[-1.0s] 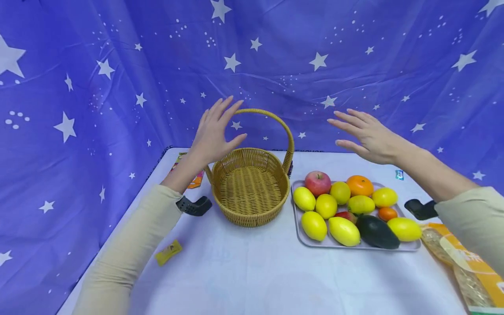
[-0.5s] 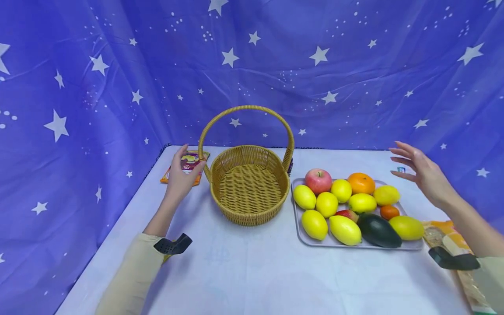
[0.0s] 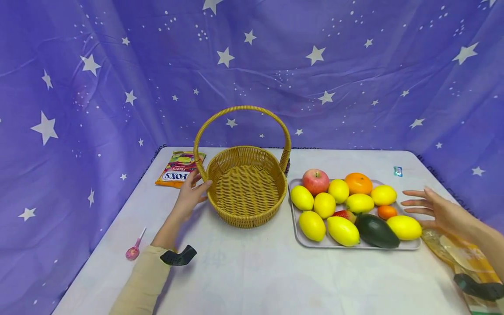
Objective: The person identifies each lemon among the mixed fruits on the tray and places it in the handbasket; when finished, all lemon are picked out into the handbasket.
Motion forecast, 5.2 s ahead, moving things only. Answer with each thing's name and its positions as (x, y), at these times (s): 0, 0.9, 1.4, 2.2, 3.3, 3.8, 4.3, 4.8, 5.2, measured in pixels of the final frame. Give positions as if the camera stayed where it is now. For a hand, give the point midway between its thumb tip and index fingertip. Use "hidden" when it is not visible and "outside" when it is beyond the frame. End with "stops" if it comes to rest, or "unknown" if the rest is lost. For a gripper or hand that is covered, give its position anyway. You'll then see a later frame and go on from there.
yellow lemon: (404, 227) (414, 224) (333, 185) (230, 193) (247, 191) stops
yellow lemon: (383, 195) (383, 195) (383, 195) (383, 195) (383, 195) (383, 195) (383, 195) (387, 197) (375, 173)
right hand: (418, 194) (418, 219) (338, 182) (228, 190) (316, 174) (384, 174) (389, 188) (393, 195) (381, 172)

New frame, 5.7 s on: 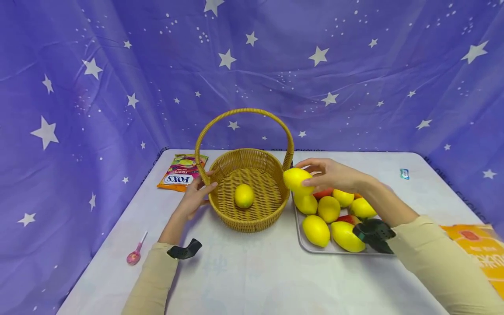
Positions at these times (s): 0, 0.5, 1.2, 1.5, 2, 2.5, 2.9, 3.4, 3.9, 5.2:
yellow lemon: (298, 181) (251, 187) (243, 202) (239, 208) (228, 206) stops
yellow lemon: (363, 207) (363, 207) (363, 207) (363, 207) (363, 207) (363, 207) (363, 207) (364, 210) (362, 193) (244, 211)
right hand: (302, 177) (253, 183) (244, 200) (238, 206) (254, 192) (325, 180) (365, 193) (369, 208) (366, 190) (243, 213)

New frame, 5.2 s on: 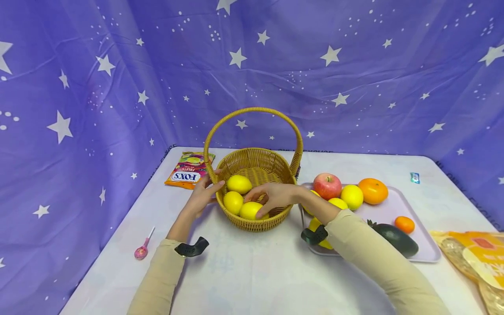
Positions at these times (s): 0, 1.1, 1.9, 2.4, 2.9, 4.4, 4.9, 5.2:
yellow lemon: (352, 196) (352, 196) (352, 201) (353, 202) (343, 181) (252, 193) stops
right hand: (251, 213) (341, 175) (352, 197) (352, 204) (345, 181) (273, 175) (309, 182) (324, 196)

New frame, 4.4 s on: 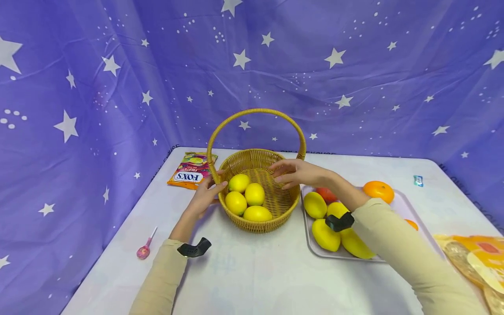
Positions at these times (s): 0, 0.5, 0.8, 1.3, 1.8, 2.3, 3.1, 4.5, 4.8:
yellow lemon: (337, 211) (337, 211) (337, 211) (340, 217) (341, 218) (343, 204) (266, 182) (260, 173) (260, 173)
right hand: (275, 176) (312, 184) (326, 198) (340, 218) (343, 219) (346, 204) (268, 180) (301, 183) (337, 207)

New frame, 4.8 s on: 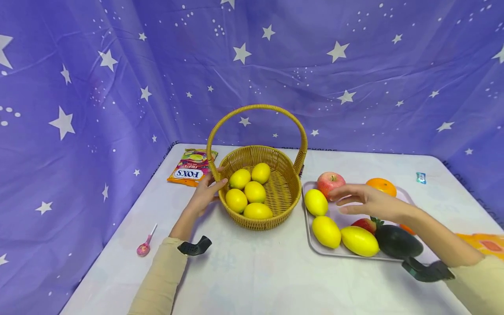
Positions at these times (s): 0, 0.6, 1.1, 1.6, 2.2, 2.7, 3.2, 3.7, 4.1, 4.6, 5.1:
yellow lemon: (359, 241) (361, 240) (359, 238) (341, 202) (275, 184) (264, 173) (266, 178) stops
right hand: (339, 206) (355, 236) (354, 240) (344, 199) (276, 180) (263, 169) (267, 174) (269, 175) (292, 183) (314, 198) (312, 205)

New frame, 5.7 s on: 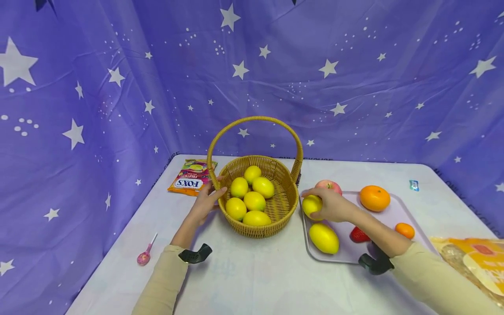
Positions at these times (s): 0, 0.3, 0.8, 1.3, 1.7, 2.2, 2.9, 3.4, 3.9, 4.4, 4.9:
yellow lemon: (313, 207) (315, 195) (290, 194) (272, 207) stops
yellow lemon: (324, 239) (324, 239) (324, 239) (324, 239) (324, 239) (324, 239) (323, 238) (320, 219) (285, 187) (271, 189) (272, 193)
right hand: (310, 208) (314, 195) (291, 191) (273, 205) (274, 207) (297, 196) (323, 235) (322, 216) (285, 186) (270, 189) (273, 191)

